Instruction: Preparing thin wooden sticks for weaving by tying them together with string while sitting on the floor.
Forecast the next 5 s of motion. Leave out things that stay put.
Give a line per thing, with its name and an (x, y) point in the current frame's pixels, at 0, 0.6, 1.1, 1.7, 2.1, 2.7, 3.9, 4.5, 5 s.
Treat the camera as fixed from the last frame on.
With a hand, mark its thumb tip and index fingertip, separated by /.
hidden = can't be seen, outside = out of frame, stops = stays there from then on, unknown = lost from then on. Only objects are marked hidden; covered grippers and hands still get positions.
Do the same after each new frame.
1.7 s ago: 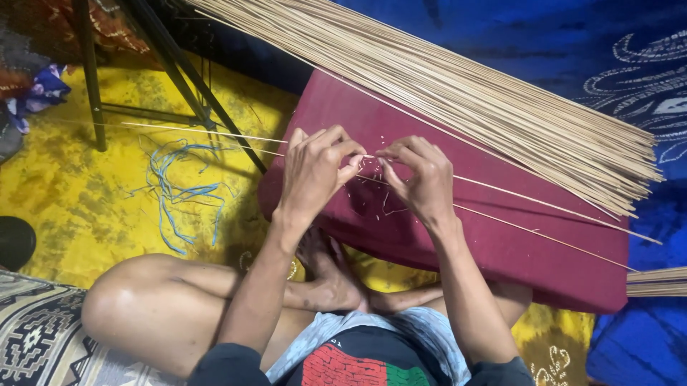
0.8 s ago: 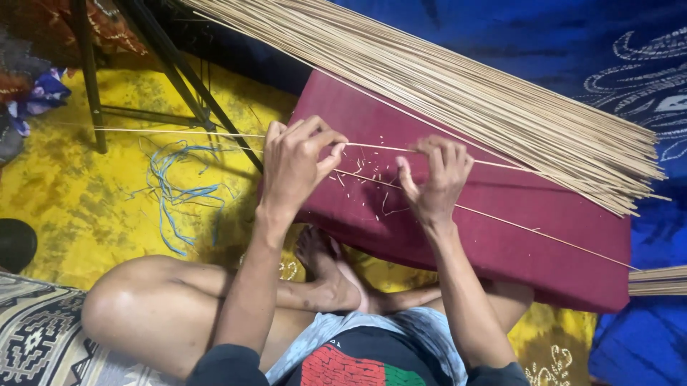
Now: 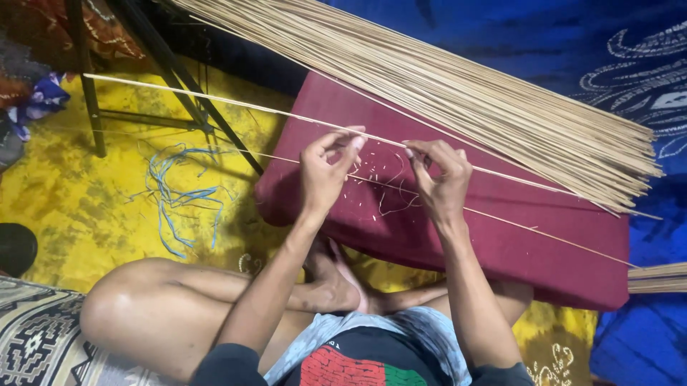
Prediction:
long thin wooden stick: (380, 139) (373, 138) (373, 138) (374, 136) (375, 140) (366, 143) (373, 139) (376, 139) (372, 145)
left hand: (360, 143)/(361, 136) (354, 138)/(356, 133) (356, 136)/(355, 136) (362, 145)/(365, 139) (359, 142)/(360, 141) (349, 143)/(348, 142) (358, 138)/(358, 140) (362, 143)/(363, 139) (359, 147)/(357, 146)
right hand: (409, 151)/(404, 146) (392, 146)/(387, 142) (392, 145)/(388, 143) (394, 146)/(390, 142) (390, 147)/(387, 144) (380, 148)/(376, 147) (390, 144)/(387, 145) (392, 145)/(388, 142) (386, 149)/(383, 149)

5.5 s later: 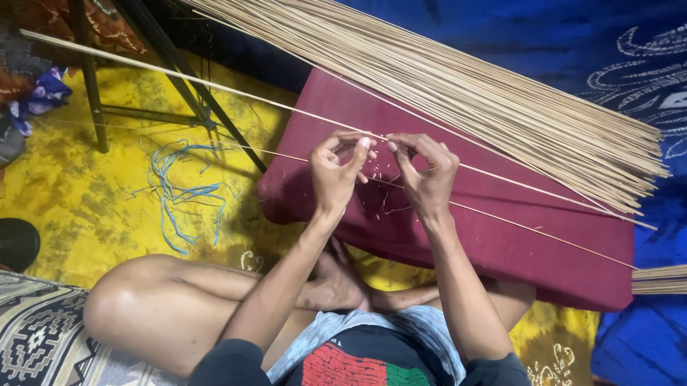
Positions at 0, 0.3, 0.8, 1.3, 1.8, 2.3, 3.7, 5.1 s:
long thin wooden stick: (377, 136) (376, 137) (374, 141) (374, 135) (369, 129) (363, 131) (367, 140) (388, 145)
left hand: (367, 142)/(367, 138) (364, 138)/(365, 136) (360, 142)/(358, 143) (360, 142)/(364, 125) (347, 126)/(347, 119) (355, 132)/(355, 124) (354, 142)/(352, 133) (362, 154)/(370, 148)
right hand: (391, 143)/(389, 141) (390, 145)/(387, 143) (389, 146)/(385, 144) (393, 143)/(388, 142) (385, 136)/(381, 130) (371, 133)/(376, 134) (376, 142)/(380, 141) (382, 158)/(382, 150)

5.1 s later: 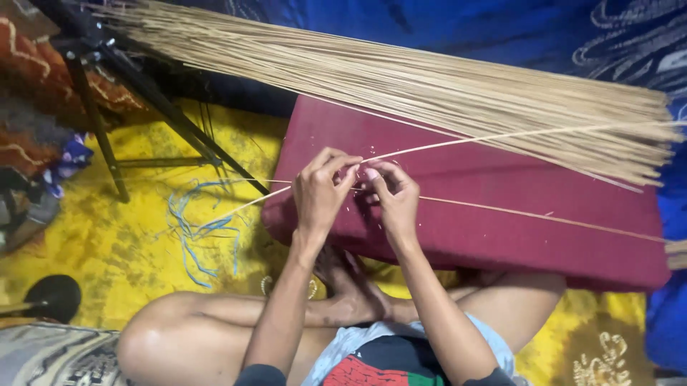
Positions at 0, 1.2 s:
long thin wooden stick: (376, 159) (389, 164)
left hand: (352, 170)/(358, 164) (371, 172)/(379, 169)
right hand: (372, 172)/(371, 163) (382, 168)/(385, 171)

